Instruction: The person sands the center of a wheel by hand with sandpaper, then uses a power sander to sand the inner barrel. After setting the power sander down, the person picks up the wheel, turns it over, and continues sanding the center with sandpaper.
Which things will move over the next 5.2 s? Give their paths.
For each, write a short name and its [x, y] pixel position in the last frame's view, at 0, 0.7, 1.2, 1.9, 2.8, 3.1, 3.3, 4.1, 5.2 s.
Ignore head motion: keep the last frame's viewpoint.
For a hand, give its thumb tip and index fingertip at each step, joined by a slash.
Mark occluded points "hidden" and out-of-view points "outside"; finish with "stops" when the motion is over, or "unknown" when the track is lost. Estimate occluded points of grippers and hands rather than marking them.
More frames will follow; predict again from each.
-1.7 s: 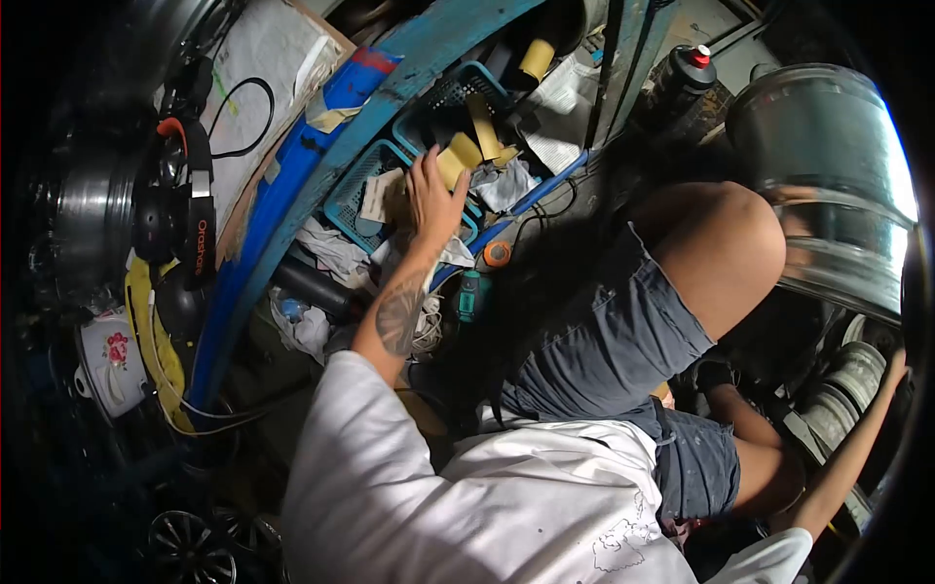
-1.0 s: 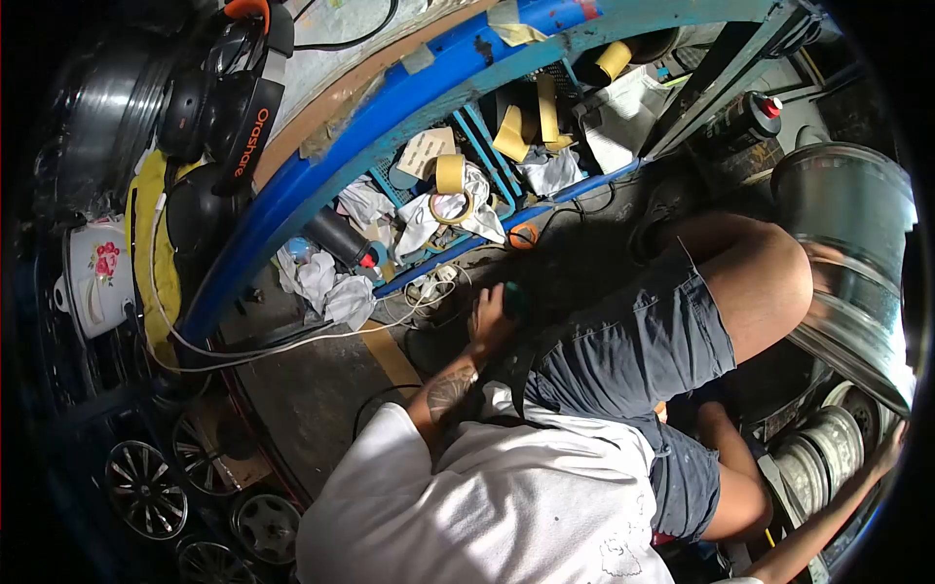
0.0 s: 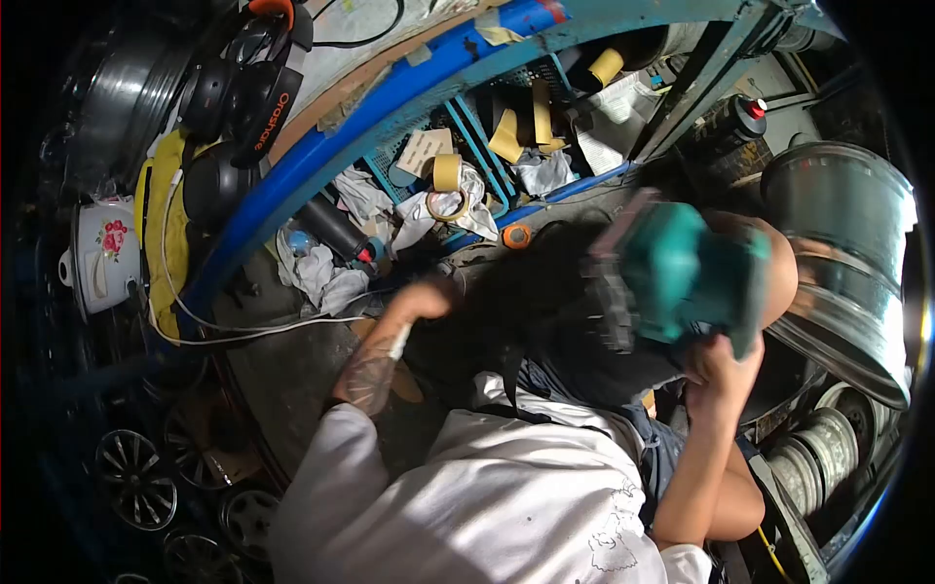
teal power sander: [679, 274] [732, 324] [724, 323] [716, 324] [692, 321] [699, 325] [684, 316] [698, 305] [674, 317]
white extension cord: [351, 318] [366, 322] [366, 322] [366, 322] [372, 317] stops
left hand: [452, 306]/[449, 305] [444, 359]/[443, 359] [385, 374]/[385, 376] [515, 327]/[515, 315] [344, 215]/[337, 211] [454, 317]/[455, 312] [449, 332]/[449, 330] [432, 350]/[439, 350] [447, 299]/[452, 299]
right hand: [713, 333]/[716, 312] [737, 388]/[730, 353] [728, 378]/[719, 345] [709, 370]/[713, 358] [715, 401]/[716, 331] [715, 400]/[720, 334] [708, 374]/[719, 320] [711, 363]/[719, 320] [698, 355]/[707, 324]

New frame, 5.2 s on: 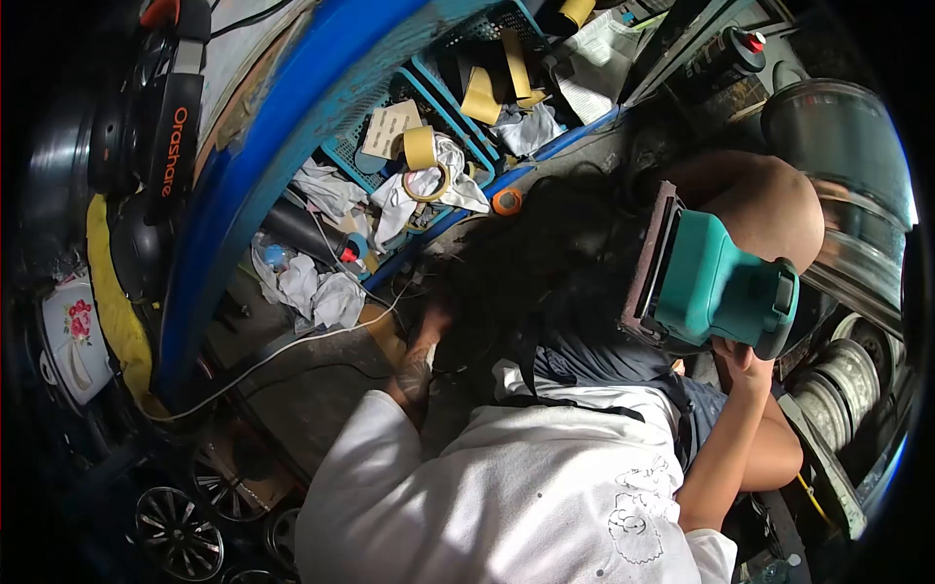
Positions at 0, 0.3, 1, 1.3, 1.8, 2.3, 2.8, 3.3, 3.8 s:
teal power sander: [707, 282] [702, 280] [696, 289] [689, 293] [688, 299] [688, 302] [684, 304] [694, 338] [809, 459]
left hand: [445, 283]/[450, 281] [426, 276]/[431, 275] [421, 264]/[426, 265] [418, 266]/[423, 267] [428, 268]/[433, 271] [412, 272]/[418, 276] [424, 261]/[430, 266] [453, 300]/[442, 297] [819, 483]/[841, 319]
right hand: [738, 322]/[739, 282] [736, 336]/[746, 272] [731, 330]/[741, 281] [736, 343]/[741, 278] [726, 325]/[738, 305] [726, 330]/[738, 310] [720, 332]/[735, 314] [752, 335]/[743, 330] [787, 497]/[828, 440]

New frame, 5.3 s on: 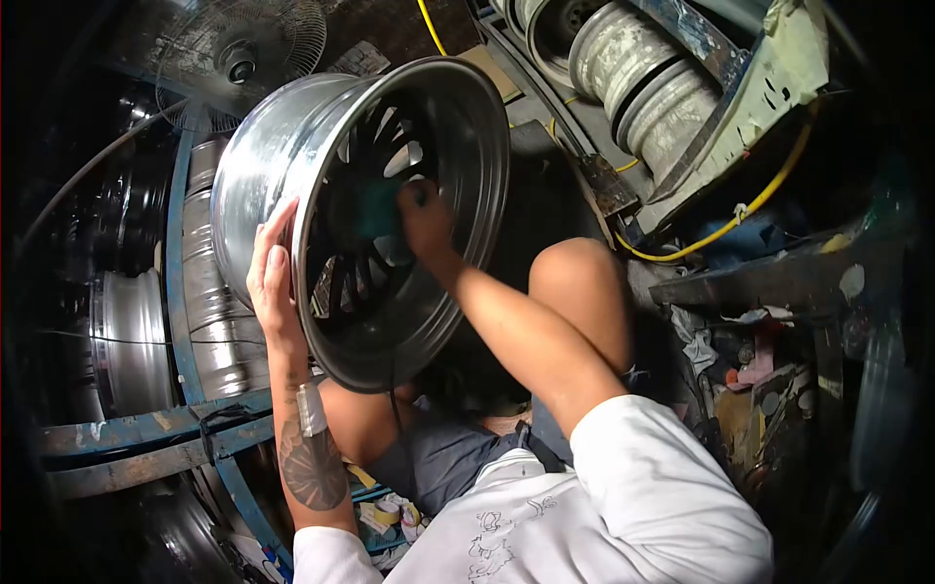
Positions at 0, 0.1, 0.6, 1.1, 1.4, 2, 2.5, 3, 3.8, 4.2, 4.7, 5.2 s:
teal power sander: [374, 209] [362, 210] [361, 201] [358, 201] [382, 198] [392, 194] [403, 206] [393, 214] [378, 237] [363, 220] [371, 224] [394, 217]
left hand: [271, 246]/[293, 204] [259, 244]/[292, 207] [289, 202]/[297, 217] [278, 212]/[289, 204] [274, 219]/[283, 208] [294, 232]/[287, 221] [293, 230]/[283, 226] [284, 245]/[280, 236] [288, 262]/[277, 229] stops
right hand: [399, 191]/[410, 188] [388, 197]/[402, 190] [375, 197]/[394, 180] [379, 196]/[397, 173] [396, 195]/[410, 177] [406, 182]/[419, 170] [420, 198]/[432, 190] [408, 208]/[421, 196] [396, 234]/[406, 224] [382, 220]/[393, 205] [394, 221]/[401, 208] [418, 211]/[425, 204]

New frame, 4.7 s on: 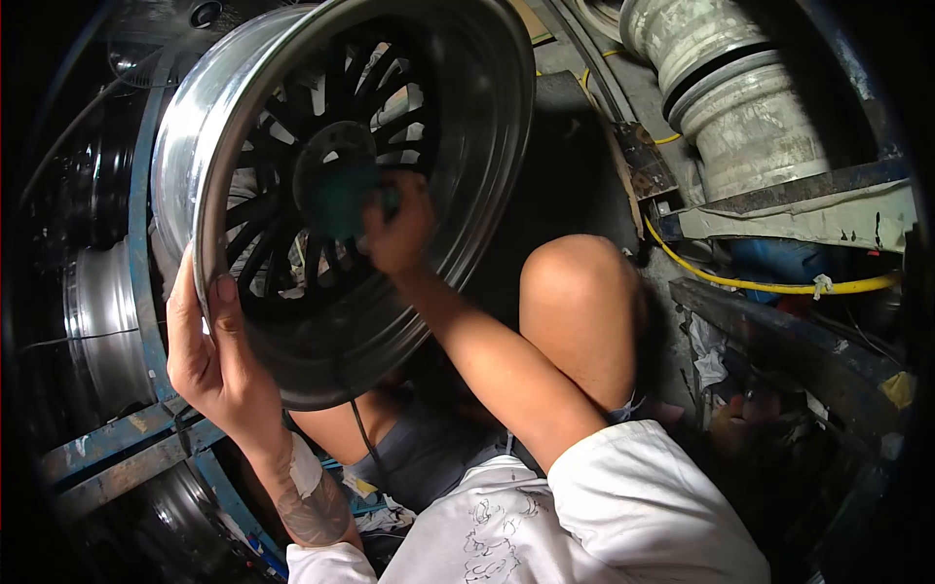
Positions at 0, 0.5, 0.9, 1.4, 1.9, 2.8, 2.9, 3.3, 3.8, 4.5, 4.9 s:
teal power sander: [345, 199] [378, 183] [385, 177] [378, 181] [342, 169] [320, 207] [330, 210] [374, 162] [377, 178] stops
left hand: [216, 287]/[192, 244] [218, 292]/[192, 250] [220, 291]/[194, 247] [222, 290]/[195, 248] [232, 306]/[199, 261] [223, 298]/[199, 251] [220, 304]/[196, 258] [157, 357]/[121, 281] [360, 393]/[276, 216] [317, 402]/[239, 241] [290, 407]/[224, 263]
right hand: [374, 194]/[385, 176] [410, 176]/[419, 167] [412, 170]/[420, 160] [410, 167]/[422, 156] [360, 172]/[376, 145] [337, 224]/[349, 192] [347, 225]/[358, 196] [403, 153]/[415, 141] [403, 169]/[415, 159] [401, 166]/[414, 151] [404, 190]/[414, 177]

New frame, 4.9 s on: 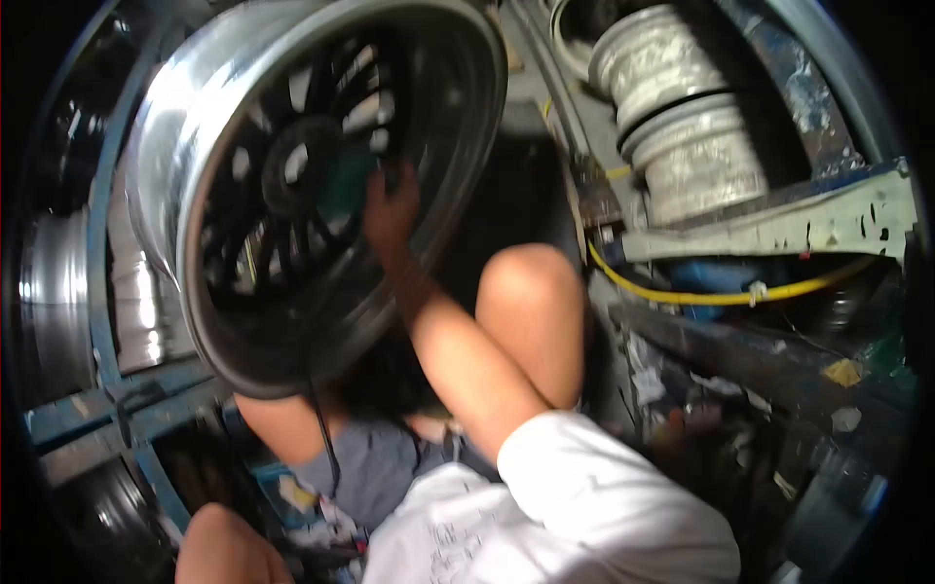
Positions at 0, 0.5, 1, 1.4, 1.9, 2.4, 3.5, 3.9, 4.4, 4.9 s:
teal power sander: [345, 185] [323, 170] [356, 152] [329, 212] [343, 157] [350, 176] [339, 194] [352, 470] [257, 537] hidden
silver multi-spoke alloy wheel: [313, 184] [313, 184] [308, 163] [316, 173] [316, 180] [316, 178] [293, 212] stops
left hand: [292, 339]/[251, 186] [270, 302]/[239, 186] [219, 256]/[196, 182] [200, 277]/[174, 218] [204, 273]/[176, 213] [203, 279]/[175, 228] [260, 403]/[219, 386] [492, 541]/[479, 481] [317, 574]/[287, 555] [375, 475]/[375, 477]
right hand: [371, 194]/[381, 183] [350, 165]/[366, 148] [394, 133]/[400, 135] [354, 210]/[367, 199] [370, 144]/[405, 144] [382, 161]/[402, 165] [366, 175]/[409, 156] [337, 519]/[331, 481] [361, 559]/[320, 538] [471, 457]/[454, 412]

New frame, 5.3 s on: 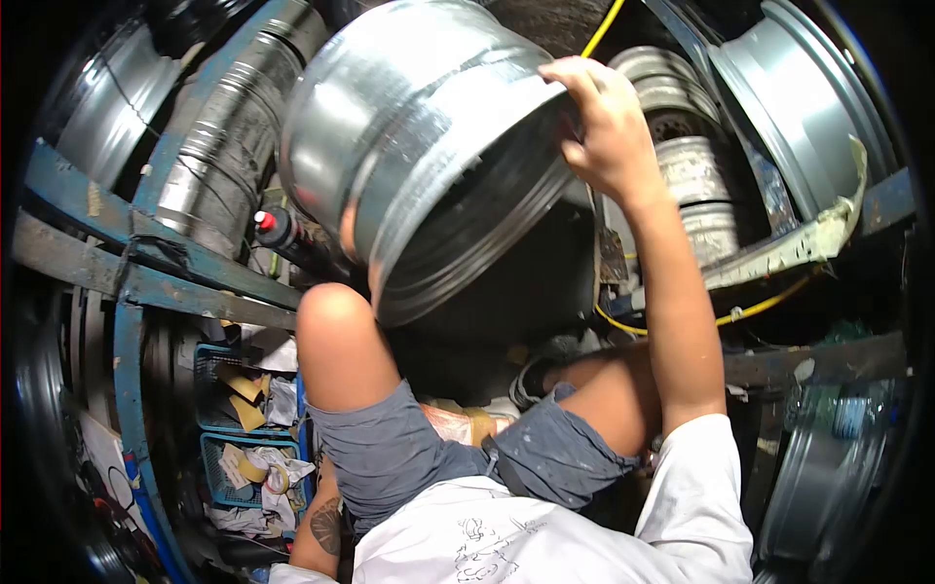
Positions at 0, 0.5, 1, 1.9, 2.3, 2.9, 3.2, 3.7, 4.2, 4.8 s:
silver multi-spoke alloy wheel: [431, 153] [458, 139] [505, 150] [496, 226] [486, 266] [484, 305] [477, 259] [475, 214] [475, 201] [465, 210]
left hand: [355, 439]/[356, 439] [326, 318]/[314, 278] [355, 275]/[353, 228] [291, 202]/[295, 173] [298, 147]/[300, 130] [273, 186]/[320, 183] [252, 186]/[311, 173] [330, 163]/[354, 170] [320, 111]/[321, 91] [312, 419]/[312, 406]
right hand: [569, 121]/[548, 74] [618, 106]/[611, 67] [620, 257]/[628, 200] [617, 402]/[603, 374] [725, 248]/[705, 218] [704, 238]/[658, 228] [706, 243]/[674, 242] [627, 188]/[604, 187] [600, 202]/[595, 188] [529, 472]/[523, 442]

